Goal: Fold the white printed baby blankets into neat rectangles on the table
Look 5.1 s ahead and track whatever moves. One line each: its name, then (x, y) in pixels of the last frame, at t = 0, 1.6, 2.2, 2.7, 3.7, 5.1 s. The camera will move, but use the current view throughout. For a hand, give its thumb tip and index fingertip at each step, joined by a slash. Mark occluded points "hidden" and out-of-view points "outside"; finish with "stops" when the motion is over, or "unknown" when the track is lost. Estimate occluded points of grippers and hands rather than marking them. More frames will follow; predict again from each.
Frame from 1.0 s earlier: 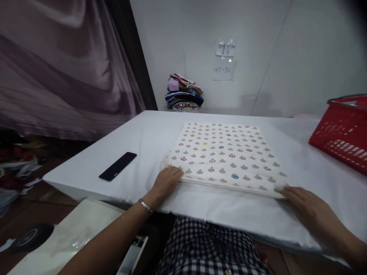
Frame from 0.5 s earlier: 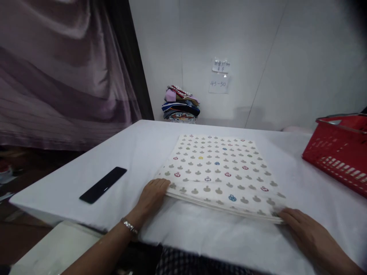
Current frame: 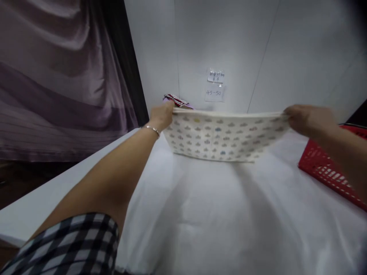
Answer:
white printed baby blanket: (221, 136) (213, 187) (213, 175) (214, 174) (211, 176) (214, 184)
left hand: (167, 113)/(172, 109) (156, 219)/(166, 210) (185, 160)/(184, 161) (180, 149)/(177, 146) (188, 151)/(184, 146) (177, 180)/(178, 170)

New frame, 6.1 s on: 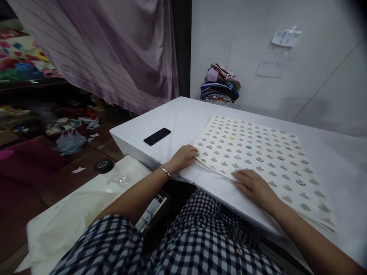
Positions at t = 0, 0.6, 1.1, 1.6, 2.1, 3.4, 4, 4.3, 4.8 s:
left hand: (195, 157)/(200, 157) (194, 160)/(197, 159) (200, 159)/(200, 158) (202, 162)/(203, 164) (200, 162)/(203, 163) (199, 161)/(201, 161) (199, 163)/(198, 165) (200, 161)/(200, 162) (199, 166)/(199, 165)
right hand: (237, 183)/(232, 177) (228, 173)/(222, 169) (219, 166)/(216, 166) (219, 166)/(215, 167) (213, 169)/(211, 171) (212, 166)/(209, 166) (212, 166)/(209, 165) (208, 169)/(207, 166) (212, 164)/(209, 162)

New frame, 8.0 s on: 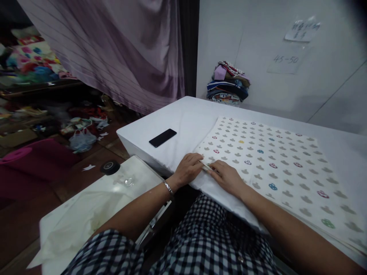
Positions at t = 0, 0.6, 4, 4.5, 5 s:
white printed baby blanket: (265, 158) (264, 156) (257, 149) (259, 141) (263, 138)
left hand: (202, 166)/(202, 167) (201, 168)/(200, 169) (226, 105)/(221, 102) (218, 127)/(213, 120) (212, 136)/(205, 133)
right hand: (210, 171)/(209, 170) (210, 168)/(211, 171) (313, 129)/(320, 130) unknown

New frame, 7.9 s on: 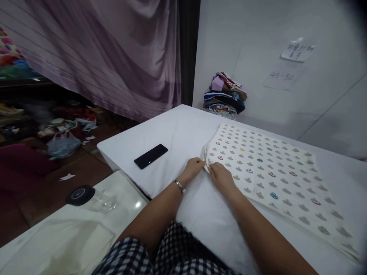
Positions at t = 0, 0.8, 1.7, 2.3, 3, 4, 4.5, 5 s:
right hand: (210, 168)/(208, 169) (215, 164)/(212, 165) (210, 166)/(208, 168) (209, 167)/(209, 171) (212, 160)/(209, 162) (208, 169)/(207, 171) stops

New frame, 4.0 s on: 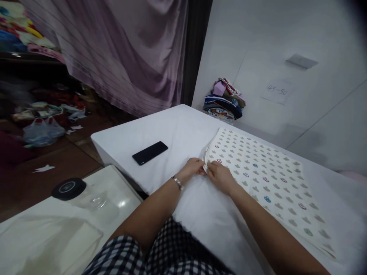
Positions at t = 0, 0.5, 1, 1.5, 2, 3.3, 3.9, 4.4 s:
white printed baby blanket: (258, 170) (259, 171) (258, 171) (257, 168) (257, 165) (257, 165) (259, 168) (264, 178)
left hand: (205, 164)/(206, 165) (208, 165)/(208, 165) (207, 165)/(207, 165) (206, 164)/(205, 165) (204, 163)/(203, 163) (204, 163)/(203, 162) (204, 164)/(204, 162) (203, 181)/(201, 166)
right hand: (209, 170)/(207, 171) (209, 169)/(208, 172) (210, 170)/(208, 171) (214, 177)/(211, 173) (289, 225)/(280, 214) (325, 232)/(334, 242) (322, 236)/(336, 247) (353, 269)/outside

